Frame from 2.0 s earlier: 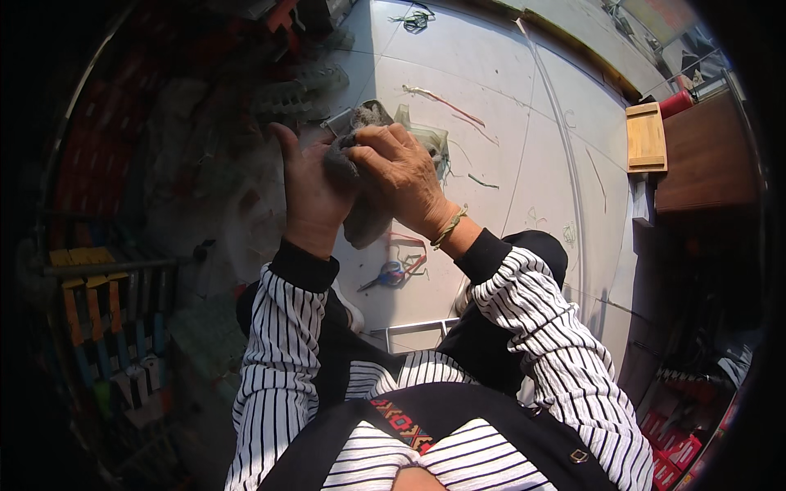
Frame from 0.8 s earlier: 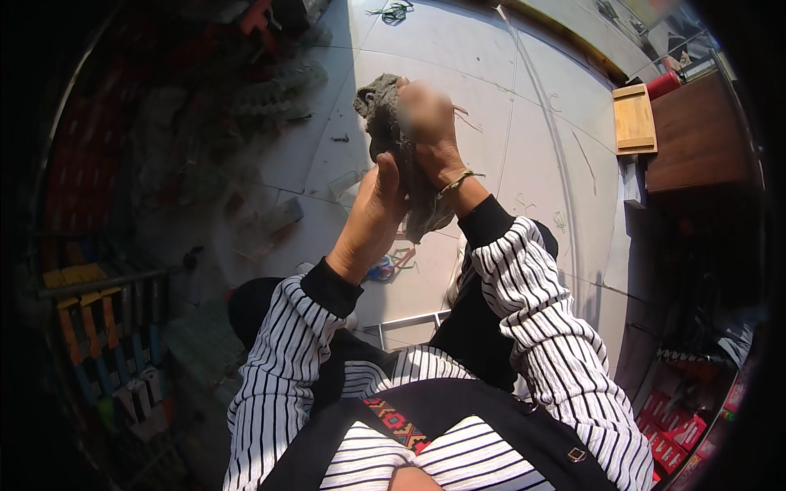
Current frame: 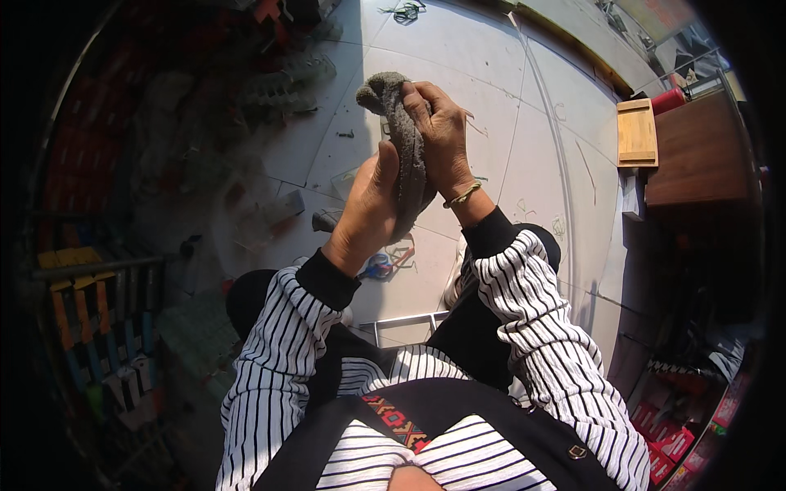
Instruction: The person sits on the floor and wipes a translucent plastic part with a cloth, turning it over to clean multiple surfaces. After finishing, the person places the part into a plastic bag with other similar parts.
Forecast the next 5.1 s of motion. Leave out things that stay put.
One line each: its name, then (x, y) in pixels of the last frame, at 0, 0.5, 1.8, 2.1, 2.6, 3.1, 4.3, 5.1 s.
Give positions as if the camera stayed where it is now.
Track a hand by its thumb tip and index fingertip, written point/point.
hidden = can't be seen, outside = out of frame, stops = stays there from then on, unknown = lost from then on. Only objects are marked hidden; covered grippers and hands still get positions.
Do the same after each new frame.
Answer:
grey cloth: (405, 147) (387, 135) (386, 168) (382, 176) (380, 140) (419, 142) (417, 138) (342, 166)
translucent bent plastic part: (384, 129) (337, 133) (300, 144) (305, 147) (316, 142) (316, 141) (334, 137) (323, 123)
left hand: (382, 140)/(429, 140) (371, 149)/(384, 136) (370, 152)/(373, 141) (371, 160)/(374, 153) (374, 167)/(379, 170) (380, 163)/(389, 162) (323, 117)/(337, 139) (300, 111)/(320, 125)
right hand: (406, 87)/(402, 94) (401, 110)/(402, 99) (396, 139)/(383, 121) (384, 152)/(375, 136) (376, 142)/(370, 124) (437, 88)/(429, 79) (437, 77)/(430, 77) (340, 186)/(343, 166)

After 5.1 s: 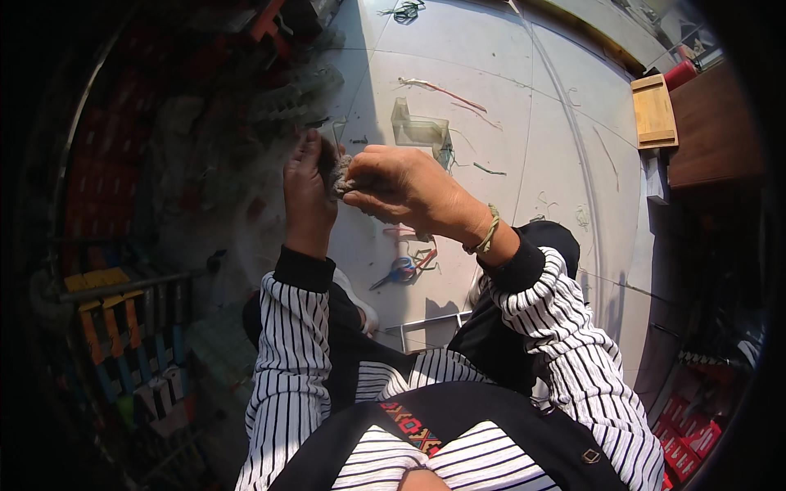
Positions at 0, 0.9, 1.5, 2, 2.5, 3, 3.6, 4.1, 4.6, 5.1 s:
grey cloth: (348, 179) (350, 142) (414, 154) (382, 171) (395, 138) (357, 183) (366, 158) (386, 185) (347, 153) (397, 204)
translucent bent plastic part: (328, 137) (348, 140) (363, 142) (323, 159) (355, 137) (299, 122) (284, 122) (331, 119) (304, 135) (329, 159)
left hand: (303, 129)/(325, 139) (273, 129)/(357, 109) (385, 153)/(386, 137) (388, 169)/(389, 151) (371, 147)/(377, 132) (204, 146)/(282, 100) (199, 151)/(277, 108) (316, 131)/(358, 113) (259, 119)/(320, 98) (330, 130)/(381, 114)
right hand: (348, 199)/(349, 178) (351, 159)/(347, 133) (406, 94)/(406, 84) (375, 156)/(370, 145) (394, 115)/(384, 100) (358, 181)/(353, 166) (369, 155)/(359, 136) (365, 115)/(366, 97) (352, 204)/(323, 180) (359, 134)/(354, 99)

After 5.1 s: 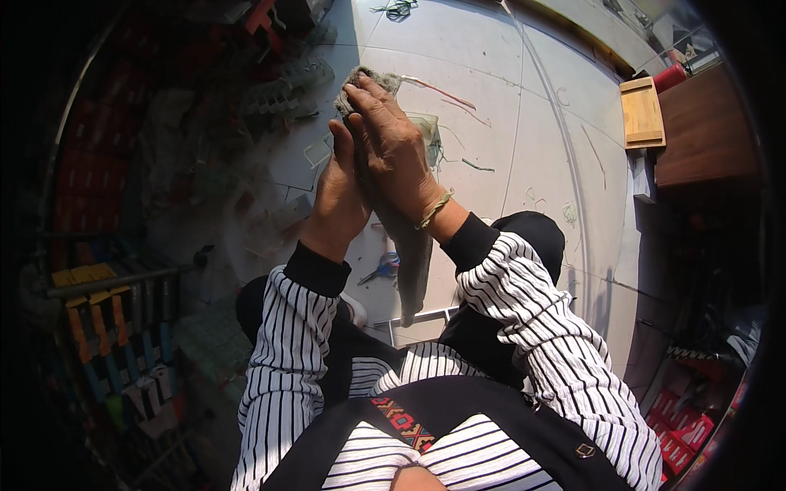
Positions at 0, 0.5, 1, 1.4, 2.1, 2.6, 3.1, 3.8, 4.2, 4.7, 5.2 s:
grey cloth: (386, 196) (346, 164) (326, 133) (346, 175) (400, 139) (357, 154) (348, 162) (368, 173) (358, 164) (347, 153) (366, 142)
translucent bent plastic part: (319, 151) (271, 148) (266, 128) (263, 140) (245, 150) (280, 138) (254, 134) (274, 130) (270, 130) (255, 138) (289, 125)
left hand: (321, 122)/(372, 107) (241, 118)/(261, 98) (270, 121)/(298, 74) (232, 133)/(251, 77) (265, 118)/(293, 93) (321, 122)/(336, 88) (278, 114)/(304, 81) (296, 113)/(326, 94) (286, 112)/(315, 91) (271, 114)/(298, 93) (302, 113)/(317, 91)
right hand: (350, 127)/(346, 92) (351, 194)/(339, 185) (308, 166)/(319, 102) (328, 141)/(347, 131) (416, 69)/(398, 85) (352, 123)/(361, 116) (333, 151)/(341, 127) (346, 139)/(352, 120) (348, 146)/(354, 124) (343, 149)/(347, 122) (353, 136)/(360, 116)

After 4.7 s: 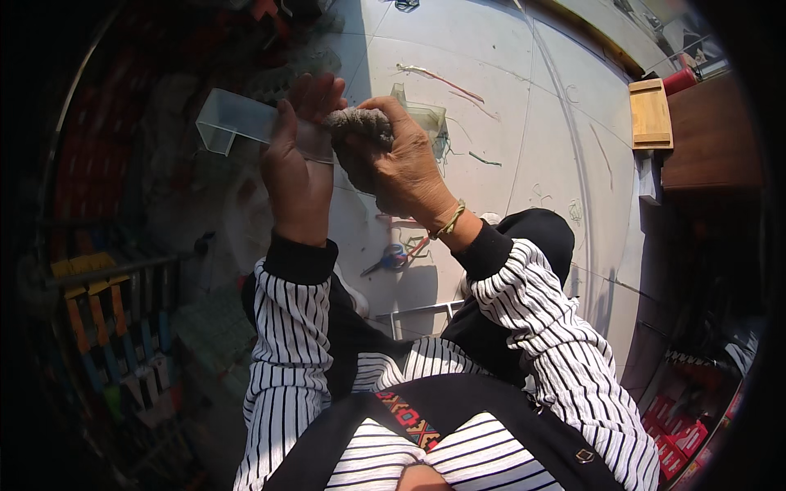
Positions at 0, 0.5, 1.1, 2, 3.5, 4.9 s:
grey cloth: (357, 141) (378, 130) (445, 131) (372, 146) (366, 137) (354, 141)
translucent bent plastic part: (262, 123) (298, 110) (356, 125) (375, 107) (329, 112) (345, 87)
left hand: (279, 98)/(307, 78) (312, 98)/(327, 76) (327, 98)/(359, 79) (309, 97)/(382, 72) (286, 104)/(337, 68) (325, 107)/(345, 98)
right hand: (354, 137)/(358, 109) (365, 123)/(373, 103) (524, 50)/(494, 38) (370, 119)/(374, 103) (344, 167)/(349, 154) (343, 117)/(351, 101)

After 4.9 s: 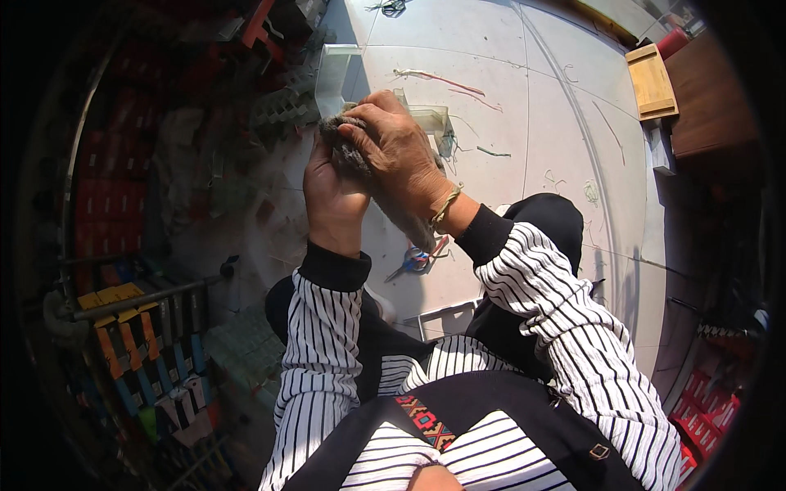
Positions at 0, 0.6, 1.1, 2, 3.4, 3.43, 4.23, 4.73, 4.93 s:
grey cloth: (354, 155) (328, 155) (361, 175) (353, 169) (412, 173) (411, 177) (410, 145) (403, 155) (399, 182)
translucent bent plastic part: (338, 104) (310, 117) (325, 111) (340, 121) (377, 122) (372, 113) (376, 126) (376, 149) (363, 178)
left hand: (322, 126)/(339, 115) (299, 130)/(337, 110) (301, 125)/(334, 101) (296, 137)/(342, 108) (392, 152)/(373, 115) (384, 150)/(365, 112) (359, 149)/(367, 122) (303, 143)/(298, 124) (294, 138)/(325, 107)
right hand: (340, 134)/(345, 117) (326, 176)/(334, 148) (346, 155)/(348, 140) (348, 172)/(354, 154) (391, 117)/(405, 114) (395, 120)/(408, 116) (380, 107)/(385, 94) (380, 129)/(389, 113) (362, 154)/(367, 143)

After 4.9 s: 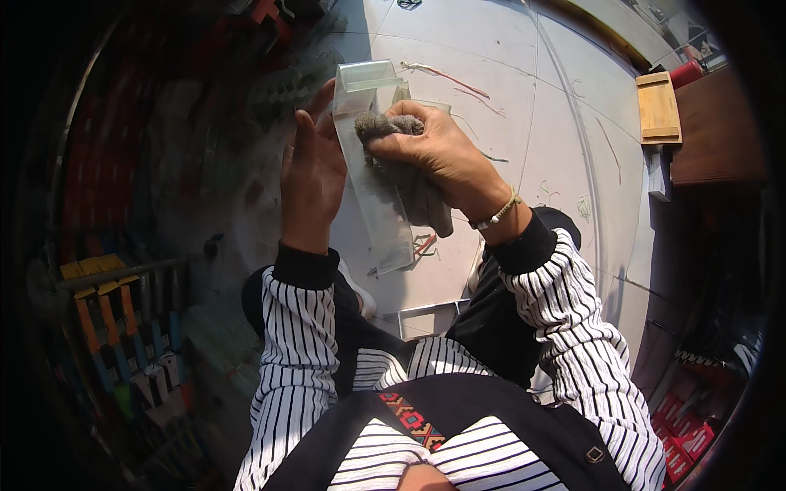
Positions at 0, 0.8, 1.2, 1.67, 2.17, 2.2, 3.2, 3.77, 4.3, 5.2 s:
grey cloth: (405, 174) (365, 153) (389, 176) (364, 112) (381, 180) (381, 179) (421, 172) (357, 144) (369, 138) hidden
translucent bent plastic part: (368, 166) (374, 183) (360, 176) (393, 175) (371, 155) (371, 155) (332, 150) (383, 173) (388, 153) (361, 183)
left hand: (302, 116)/(337, 89) (331, 138)/(349, 128) (333, 133)/(343, 125) (348, 124)/(358, 110) (331, 136)/(344, 118) (332, 136)/(345, 118) (319, 140)/(327, 118) (331, 135)/(343, 117) (324, 128)/(347, 99) (323, 125)/(337, 110)
right hand: (371, 141)/(376, 131) (358, 151)/(358, 141) (370, 134)/(380, 125) (376, 116)/(371, 99) (368, 154)/(355, 145) (369, 154)/(356, 145) (413, 128)/(407, 119) (362, 146)/(341, 124) (369, 127)/(349, 102) (383, 180)/(382, 174)

